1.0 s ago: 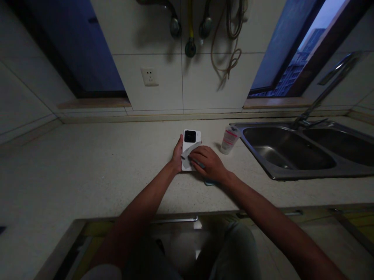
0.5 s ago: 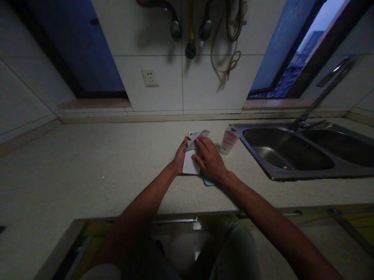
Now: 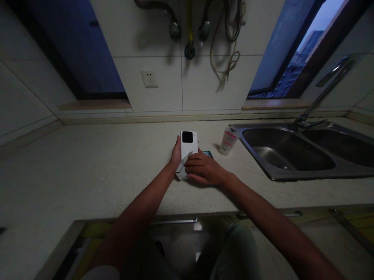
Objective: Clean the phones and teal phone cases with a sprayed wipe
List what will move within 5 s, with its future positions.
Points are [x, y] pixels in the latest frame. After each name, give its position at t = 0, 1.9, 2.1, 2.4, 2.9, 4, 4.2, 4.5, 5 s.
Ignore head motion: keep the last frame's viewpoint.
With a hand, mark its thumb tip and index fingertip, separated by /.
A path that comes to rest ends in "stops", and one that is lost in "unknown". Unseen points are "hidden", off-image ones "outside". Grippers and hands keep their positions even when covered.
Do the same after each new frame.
white smartphone with black screen: [189, 151] [189, 165] [189, 163] [192, 163] [190, 159] [190, 157] [190, 153] [189, 149] [189, 150]
teal phone case: [207, 156] [209, 168] [206, 165] [203, 165] [192, 161] [190, 158] [190, 154] [189, 151] [189, 151]
grey cleaning wipe: [183, 167] hidden hidden hidden [223, 161] stops
left hand: [178, 135]/[198, 140] [192, 152]/[187, 152] [191, 150]/[186, 149] [192, 149]/[188, 150] [189, 144]/[186, 140] [184, 140]/[185, 144] [180, 139]/[180, 143] [181, 138]/[178, 140] [181, 141]/[177, 139]
right hand: [188, 176]/[183, 173] [212, 158]/[215, 164] [208, 155]/[210, 163] [200, 154]/[203, 158] [194, 156]/[200, 156] [190, 166]/[190, 158] [189, 170]/[190, 159] [190, 166]/[196, 155] [191, 166]/[194, 156]

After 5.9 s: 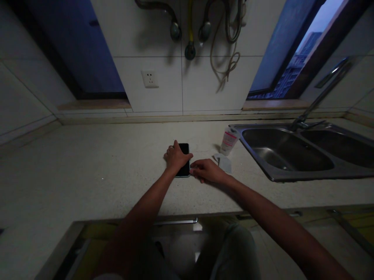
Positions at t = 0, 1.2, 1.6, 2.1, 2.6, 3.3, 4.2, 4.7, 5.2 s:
white smartphone with black screen: [182, 159] [181, 161] [182, 161] [185, 155] [187, 152] [186, 148] [191, 153] [188, 153] [189, 155]
teal phone case: [182, 160] [181, 162] [182, 162] [185, 155] [187, 153] [186, 149] [191, 153] stops
left hand: [190, 155]/[175, 141] [172, 147]/[170, 152] [192, 158]/[177, 153] [193, 153]/[182, 144] [194, 152]/[181, 138] [196, 145]/[180, 136] [182, 139]/[182, 146] [178, 142]/[180, 147] [181, 139]/[185, 146]
right hand: [190, 170]/[193, 173] [199, 161]/[201, 166] [199, 162]/[200, 165] [199, 163]/[200, 165] [199, 164]/[200, 165] [197, 160]/[194, 162] [199, 167]/[195, 158] [200, 168]/[193, 158] [197, 170]/[194, 161]

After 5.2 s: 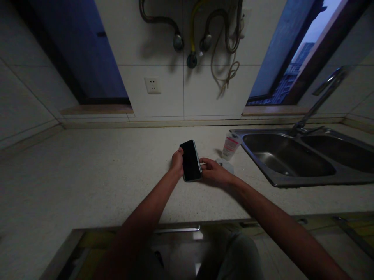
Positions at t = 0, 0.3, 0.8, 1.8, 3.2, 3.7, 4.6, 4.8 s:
white smartphone with black screen: [191, 160] [194, 158] [193, 155] [194, 153] [193, 159] [193, 160] [186, 151] [186, 151]
teal phone case: [192, 160] [195, 159] [195, 155] [197, 152] [191, 155] [191, 156] [201, 149] [204, 148]
left hand: [183, 143]/[187, 150] [198, 148]/[194, 150] [205, 156]/[197, 152] [204, 161]/[195, 151] [194, 163]/[194, 152] [192, 165]/[196, 153] [194, 151]/[189, 150] [195, 151]/[185, 148]
right hand: [199, 175]/[196, 166] [203, 161]/[199, 158] [201, 162]/[195, 157] [201, 163]/[199, 153] [206, 170]/[195, 161] [204, 169]/[195, 162] [206, 159]/[204, 147] [211, 153]/[212, 145]

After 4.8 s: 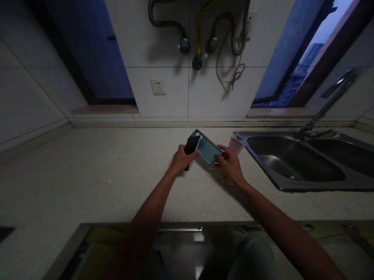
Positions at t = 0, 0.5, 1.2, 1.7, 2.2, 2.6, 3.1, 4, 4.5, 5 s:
white smartphone with black screen: [191, 152] [178, 159] [177, 162] stops
teal phone case: [208, 149] [205, 157] [200, 165] stops
grey cleaning wipe: [232, 168] [232, 168] [232, 168] [232, 168] [232, 168] [232, 168] [232, 168] [232, 168] [232, 168] [226, 162]
white and pink cleaner tube: [236, 145] [236, 145] [236, 145] [235, 149] [229, 145] [214, 150] [211, 154] [213, 151] [243, 139] [242, 140]
left hand: [199, 151]/[189, 149] [186, 159]/[173, 152] [186, 159]/[173, 157] [187, 151]/[173, 148] [200, 154]/[199, 149] [203, 151]/[202, 150] [200, 150]/[198, 153] [193, 145]/[203, 147] [220, 165]/[220, 159] [218, 155]/[217, 158]
right hand: [215, 154]/[215, 146] [212, 161]/[212, 155] [206, 173]/[202, 168] [241, 140]/[239, 137] [227, 145]/[231, 145] [221, 148]/[220, 150] [215, 151]/[212, 151] [224, 145]/[224, 146] [254, 138]/[250, 137] [252, 138]/[248, 139]

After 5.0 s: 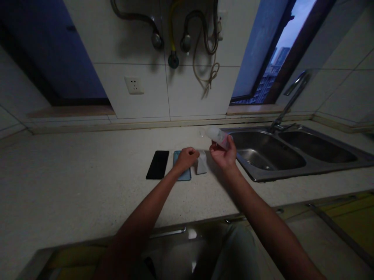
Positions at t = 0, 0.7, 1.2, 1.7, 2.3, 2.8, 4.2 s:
grey cleaning wipe: [201, 162] [185, 164] [180, 163] [177, 162] [174, 170] [172, 171] [175, 160]
white and pink cleaner tube: [219, 138] [218, 139] [197, 156] [205, 146] [207, 146] [197, 155] [207, 149]
left hand: [198, 155]/[197, 157] [180, 154]/[184, 153] [180, 152]/[183, 152] [176, 153]/[177, 151] [181, 151]/[186, 156] [179, 147]/[186, 158] [174, 150]/[173, 148]
right hand: [227, 135]/[225, 136] [216, 139]/[217, 134] [190, 165]/[192, 151] [210, 140]/[208, 139] [205, 143]/[206, 140] [189, 158]/[192, 150] [211, 147]/[217, 139]

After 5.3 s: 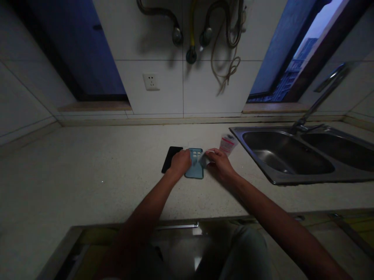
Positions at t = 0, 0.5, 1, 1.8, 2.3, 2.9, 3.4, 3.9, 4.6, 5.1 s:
teal phone case: [195, 163] [197, 169] [197, 166] [198, 168] [185, 158] [185, 159] [195, 167] [198, 169] [199, 171] [189, 160]
grey cleaning wipe: [205, 157] [203, 160] [221, 143] [193, 157] [186, 168] [191, 161] [192, 156] [193, 158] [192, 156] [192, 174]
left hand: [192, 159]/[188, 157] [192, 161]/[197, 154] [192, 144]/[200, 150] [187, 143]/[202, 146] [172, 140]/[187, 141] [171, 142]/[187, 143] [186, 146]/[194, 148] [188, 146]/[195, 149] [190, 146]/[200, 149] [178, 142]/[194, 143]
right hand: [205, 152]/[206, 154] [204, 151]/[206, 153] [217, 148]/[222, 140] [193, 174]/[186, 163] [190, 184]/[185, 178] [189, 178]/[188, 164] [192, 171]/[191, 155] [191, 171]/[189, 153] [192, 172]/[186, 157] [193, 179]/[194, 184]

